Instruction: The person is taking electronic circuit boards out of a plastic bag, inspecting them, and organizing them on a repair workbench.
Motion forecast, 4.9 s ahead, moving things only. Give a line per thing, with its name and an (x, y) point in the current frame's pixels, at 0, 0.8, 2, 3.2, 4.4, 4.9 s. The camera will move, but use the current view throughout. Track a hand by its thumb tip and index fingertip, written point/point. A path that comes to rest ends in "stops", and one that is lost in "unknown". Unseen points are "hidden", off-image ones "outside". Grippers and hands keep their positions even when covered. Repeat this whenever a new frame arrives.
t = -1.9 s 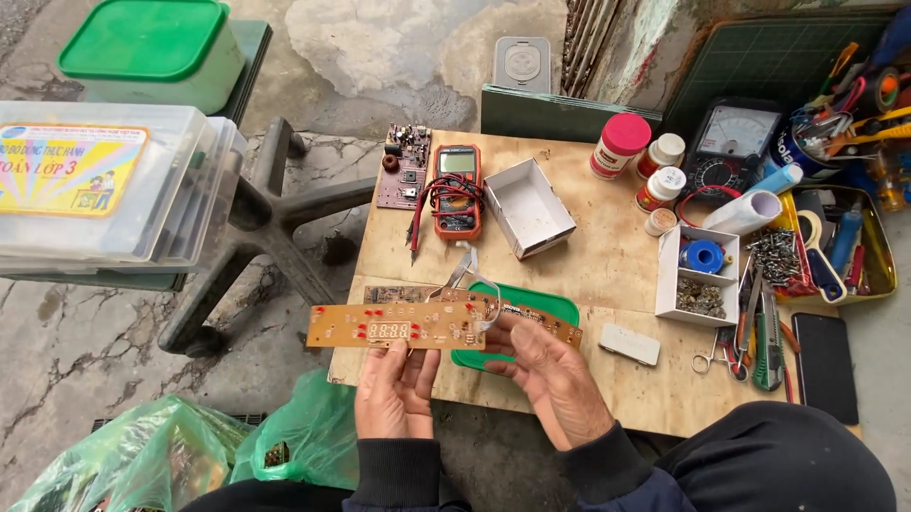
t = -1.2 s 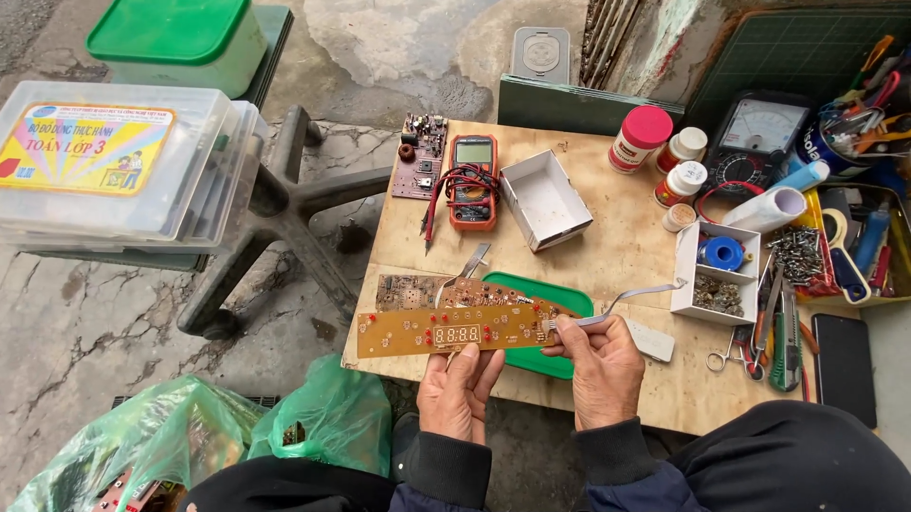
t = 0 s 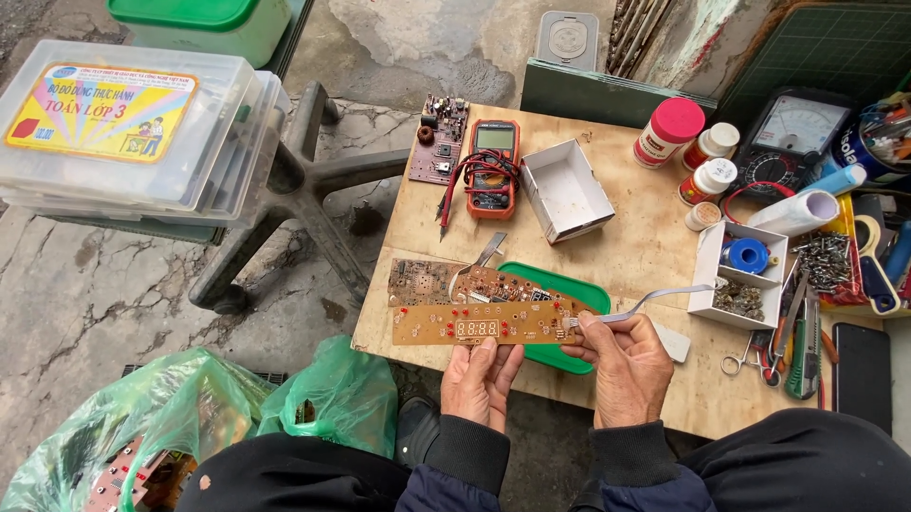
tan circuit board with four-digit display: (485, 324) (466, 235) (412, 278) stops
brown circuit board with two-digit display and ribbon cable: (521, 293) (521, 293) (532, 292) (533, 304) (544, 317) (551, 309)
left hand: (490, 342)/(477, 329) (505, 341)/(536, 345) (459, 303)/(459, 299) (444, 307)/(454, 295) (442, 294)/(458, 297) (440, 291)/(442, 284)
right hand: (587, 316)/(601, 328) (537, 190)/(547, 197) (574, 317)/(587, 274) (577, 352)/(587, 296) (579, 371)/(593, 321) (585, 364)/(603, 316)

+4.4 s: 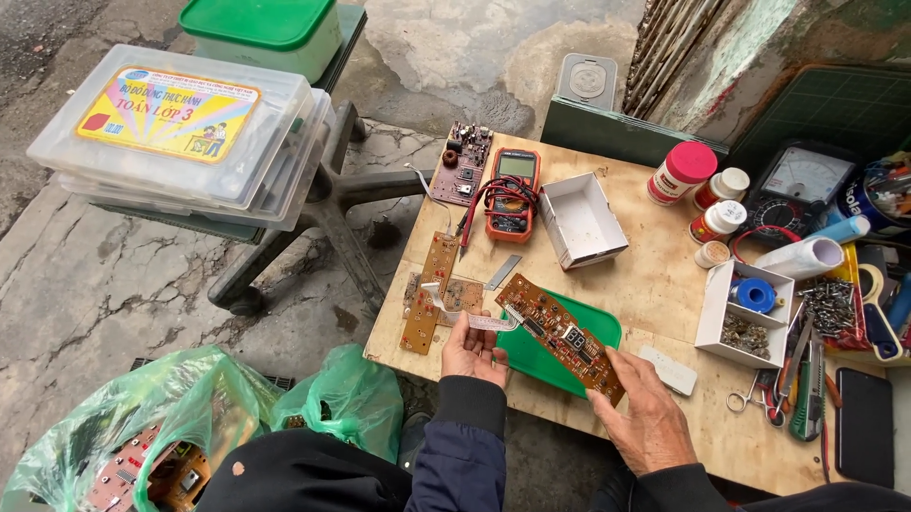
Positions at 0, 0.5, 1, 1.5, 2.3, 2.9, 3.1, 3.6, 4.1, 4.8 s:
brown circuit board with two-digit display and ribbon cable: (564, 338) (571, 331) (568, 339) (599, 362) (571, 387) (575, 376) (580, 369) (593, 365) (593, 350) (595, 372)
left hand: (462, 311)/(477, 314) (463, 307)/(464, 300) (511, 315)/(510, 308) (537, 327)/(540, 336) (523, 322)/(518, 326) (525, 323)/(522, 325) (494, 316)/(505, 328) (471, 307)/(477, 305) (479, 311)/(489, 316) (528, 321)/(536, 334)
right hand: (594, 395)/(609, 347) (599, 389)/(619, 343) (584, 383)/(601, 349) (599, 322)/(583, 320) (571, 339)/(559, 350) (582, 335)/(569, 349) (584, 334)/(575, 342) (599, 329)/(588, 336) (558, 324)/(575, 309) (544, 316)/(558, 317)

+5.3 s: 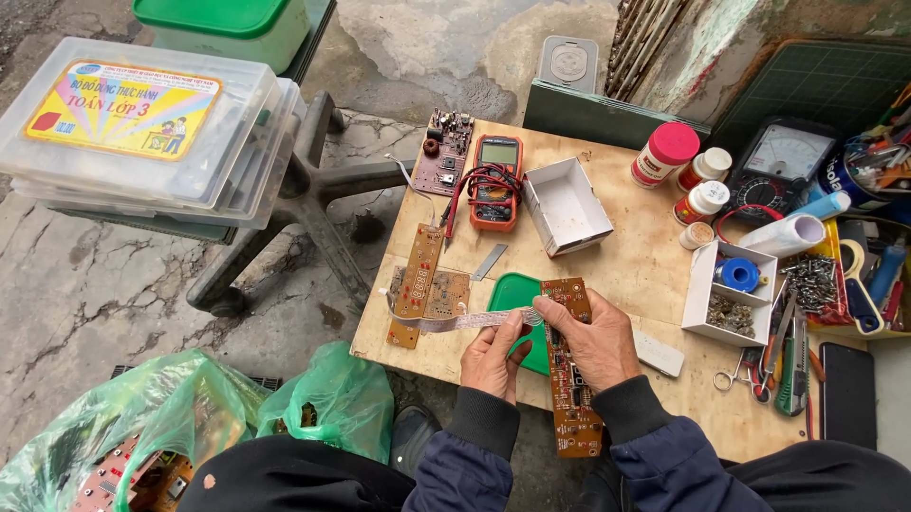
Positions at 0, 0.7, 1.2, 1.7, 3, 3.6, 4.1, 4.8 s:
brown circuit board with two-digit display and ribbon cable: (572, 368) (558, 384) (551, 389) (583, 356) (567, 305) (566, 308) (570, 303) (561, 326)
left hand: (521, 315)/(522, 326) (501, 308)/(508, 318) (496, 309)/(504, 310) (433, 306)/(452, 301) (513, 324)/(523, 292) (541, 337)/(544, 295) (549, 328)/(545, 270) (537, 351)/(539, 299)
right hand: (538, 302)/(551, 309) (538, 306)/(529, 297) (533, 314)/(525, 303) (535, 290)/(527, 284) (628, 325)/(634, 323) (627, 334)/(628, 328) (643, 327)/(646, 313) (574, 307)/(561, 307)

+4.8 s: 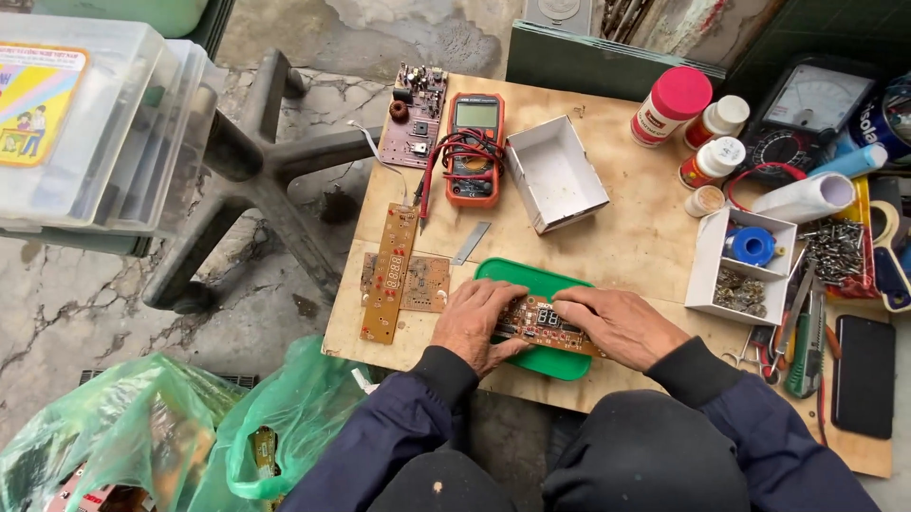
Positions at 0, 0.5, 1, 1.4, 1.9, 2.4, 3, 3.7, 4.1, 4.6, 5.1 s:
blue spool of solder wire: (752, 246) (752, 246) (752, 246) (752, 246) (752, 246) (752, 246) (752, 246) (752, 246) (739, 240) (795, 239) (782, 341)
left hand: (525, 347)/(526, 291) (529, 348)/(526, 292) (532, 349)/(527, 292) (531, 349)/(527, 294) (525, 345)/(517, 291) (524, 346)/(515, 291) (515, 339)/(509, 286) (479, 257)/(495, 227) (611, 370)/(600, 333) (551, 347)/(554, 313) (784, 387)/(740, 325)
right hand: (563, 305)/(549, 302) (538, 315)/(560, 322) (554, 283)/(576, 320) (541, 314)/(562, 318) (661, 297)/(631, 308) (634, 325)/(622, 313) (622, 330)/(609, 324) (757, 340)/(728, 351) (728, 243)/(771, 230) (805, 233)/(801, 230) (770, 371)/(807, 316)

